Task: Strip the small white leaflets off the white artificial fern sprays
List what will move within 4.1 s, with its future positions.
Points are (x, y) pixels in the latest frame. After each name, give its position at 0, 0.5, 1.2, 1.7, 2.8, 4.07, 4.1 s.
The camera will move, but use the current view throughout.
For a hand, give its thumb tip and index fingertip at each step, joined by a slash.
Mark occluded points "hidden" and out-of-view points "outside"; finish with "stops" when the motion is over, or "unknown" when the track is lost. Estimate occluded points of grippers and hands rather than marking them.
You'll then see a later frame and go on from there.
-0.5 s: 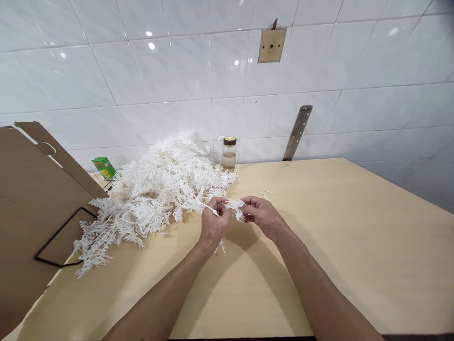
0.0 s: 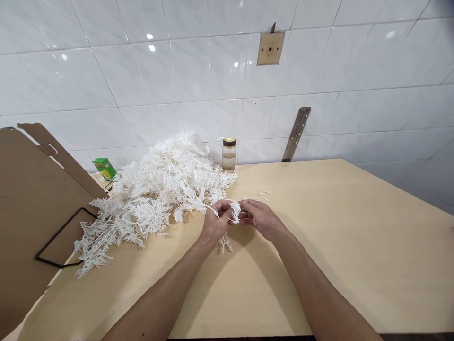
white artificial fern spray: (233, 211) (238, 217) (230, 207) (230, 209) (230, 213) (220, 214) (220, 214)
left hand: (237, 210)/(235, 207) (241, 217)/(238, 213) (229, 213)/(225, 206) (223, 203)/(219, 205) (229, 204)/(225, 208) (221, 197)/(220, 204) (221, 197)/(220, 204)
right hand: (239, 201)/(239, 207) (227, 197)/(222, 198) (238, 192)/(235, 198) (238, 201)/(239, 209) (235, 205)/(237, 206) (232, 219)/(234, 222) (232, 220)/(234, 223)

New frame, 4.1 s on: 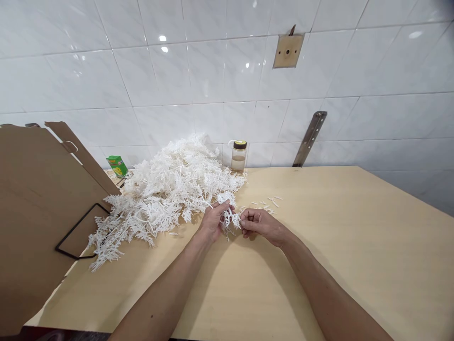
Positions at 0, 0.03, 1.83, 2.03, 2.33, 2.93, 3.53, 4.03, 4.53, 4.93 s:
left hand: (232, 200)/(230, 207) (232, 200)/(230, 207) (244, 216)/(234, 221) (244, 217)/(235, 220) (244, 216)/(235, 220) (242, 212)/(235, 218) (243, 215)/(234, 220) (242, 215)/(231, 220) (242, 211)/(234, 218) (242, 212)/(234, 217)
right hand: (242, 223)/(244, 226) (242, 224)/(243, 227) (245, 213)/(242, 214) (245, 212)/(241, 214) (256, 205)/(252, 208) (243, 208)/(244, 218) (243, 212)/(247, 220) (242, 210)/(240, 216) (260, 204)/(260, 203) (240, 212)/(240, 217)

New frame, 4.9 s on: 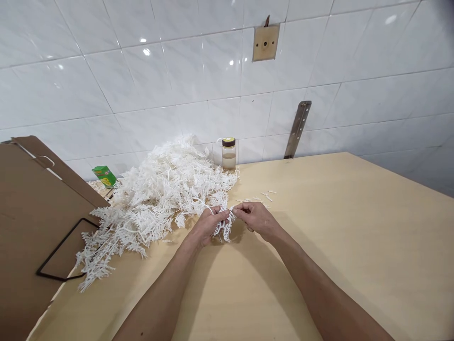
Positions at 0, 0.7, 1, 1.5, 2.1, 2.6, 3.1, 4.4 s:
right hand: (233, 212)/(233, 217) (251, 204)/(248, 208) (239, 206)/(237, 211) (232, 214)/(231, 218) (234, 213)/(232, 218) (243, 209)/(240, 213) (234, 210)/(233, 218) (251, 208)/(251, 211)

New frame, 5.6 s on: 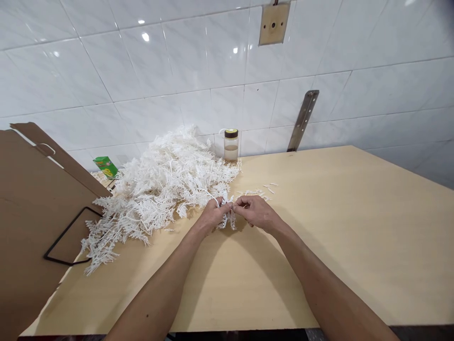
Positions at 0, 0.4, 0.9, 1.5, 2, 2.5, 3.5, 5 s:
white artificial fern spray: (227, 213) (228, 212) (229, 210) (225, 207) (225, 208) (226, 207) (227, 204) (227, 211)
left hand: (237, 203)/(229, 209) (237, 204)/(225, 211) (229, 203)/(225, 207) (231, 197)/(226, 206) (232, 198)/(225, 206) (229, 199)/(226, 206) (228, 195)/(225, 199) (236, 209)/(219, 215)
right hand: (234, 209)/(237, 214) (234, 210)/(236, 216) (237, 210)/(238, 214) (249, 197)/(249, 197) (232, 205)/(231, 208) (239, 204)/(238, 209) (237, 203)/(238, 202) (234, 206)/(237, 211)

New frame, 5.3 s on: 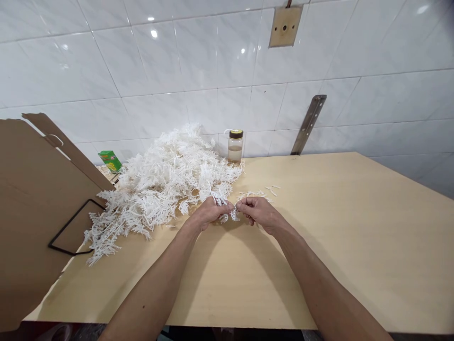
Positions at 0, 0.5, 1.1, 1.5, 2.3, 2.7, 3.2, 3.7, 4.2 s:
left hand: (240, 208)/(226, 213) (237, 209)/(226, 214) (236, 207)/(226, 212) (236, 210)/(226, 214) (231, 204)/(226, 212) (232, 207)/(227, 213) (233, 206)/(227, 212) stops
right hand: (236, 206)/(239, 212) (236, 208)/(238, 211) (237, 208)/(236, 210) (238, 209)/(237, 215) (240, 201)/(237, 203) (235, 207)/(235, 212) (251, 200)/(248, 204) (234, 207)/(235, 212) (234, 208)/(237, 211)

